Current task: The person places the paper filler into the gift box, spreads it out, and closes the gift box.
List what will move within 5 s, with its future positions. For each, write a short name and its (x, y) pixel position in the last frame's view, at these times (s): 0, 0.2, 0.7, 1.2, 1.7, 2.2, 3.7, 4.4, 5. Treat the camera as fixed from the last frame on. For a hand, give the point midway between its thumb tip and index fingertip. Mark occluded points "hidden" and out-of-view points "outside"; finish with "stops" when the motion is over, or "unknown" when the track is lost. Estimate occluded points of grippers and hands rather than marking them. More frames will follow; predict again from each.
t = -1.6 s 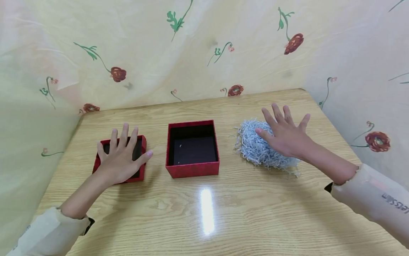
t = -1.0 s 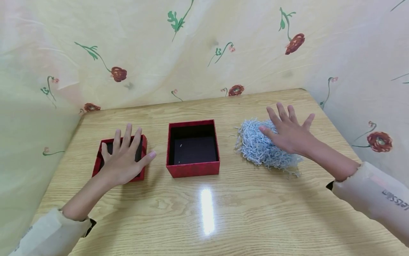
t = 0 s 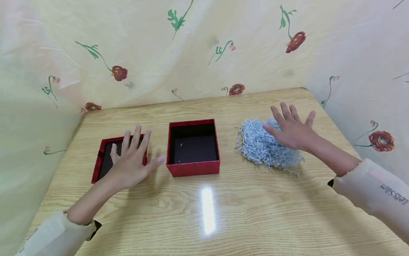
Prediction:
right hand: (275, 115) (276, 114) (280, 112) (283, 111) (285, 110) (283, 114) unknown

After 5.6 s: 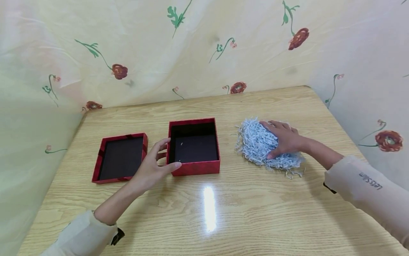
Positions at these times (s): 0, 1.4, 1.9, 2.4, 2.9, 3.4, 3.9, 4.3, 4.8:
light blue shredded paper filler: (267, 144) (273, 135) (274, 129) (274, 123) (270, 116) (259, 114) (243, 112) (233, 113) (224, 115)
right hand: (270, 140) (282, 127) (285, 122) (285, 116) (280, 109) (269, 107) (254, 107) (244, 108) (235, 109)

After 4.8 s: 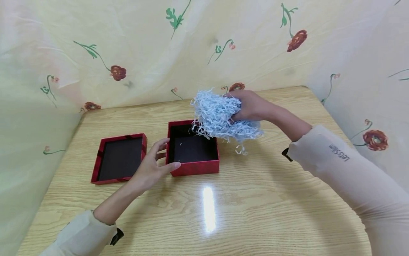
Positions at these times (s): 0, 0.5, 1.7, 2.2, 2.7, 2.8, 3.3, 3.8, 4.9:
light blue shredded paper filler: (223, 117) (215, 119) (190, 136) (183, 142) (184, 145) (184, 145) (182, 143) (181, 147) (182, 148)
right hand: (233, 111) (226, 112) (199, 127) (191, 136) (190, 140) (189, 140) (183, 134) (180, 142) (181, 146)

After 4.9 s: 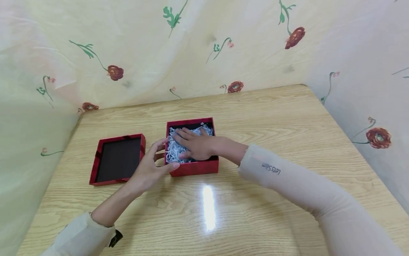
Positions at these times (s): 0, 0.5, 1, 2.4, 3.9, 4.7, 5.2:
light blue shredded paper filler: (183, 148) hidden hidden (191, 140) stops
left hand: (180, 150) (180, 148) (180, 148) (175, 148) (116, 136) (94, 145) (97, 150)

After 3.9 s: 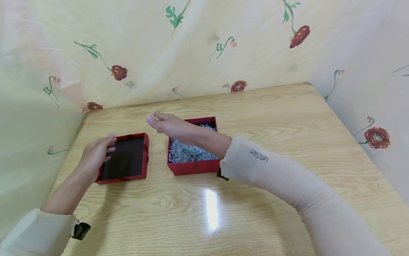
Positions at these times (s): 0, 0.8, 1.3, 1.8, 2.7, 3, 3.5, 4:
left hand: (120, 136) (99, 144) (102, 149) (107, 149) (112, 152) (112, 152) (112, 152) (110, 149)
right hand: (156, 116) (143, 128) (142, 145) (149, 149) (147, 154) (145, 154) stops

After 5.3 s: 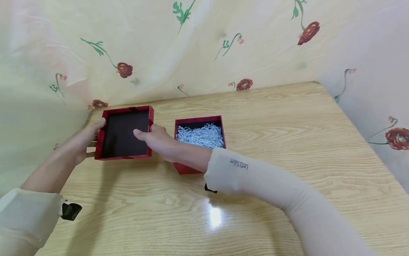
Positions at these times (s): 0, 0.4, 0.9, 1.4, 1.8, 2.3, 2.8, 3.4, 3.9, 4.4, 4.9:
red gift box lid with bow: (125, 133) (137, 125) (164, 116) (192, 113) (198, 114) (191, 110) (189, 109) (192, 107) (195, 105) (197, 107) (195, 114)
left hand: (115, 127) (127, 119) (152, 113) (175, 112) (180, 112) (171, 107) (166, 105) (163, 102) (170, 101) (174, 104) (172, 122)
right hand: (150, 128) (164, 120) (191, 113) (223, 109) (229, 110) (227, 106) (228, 104) (234, 101) (234, 100) (234, 102) (236, 115)

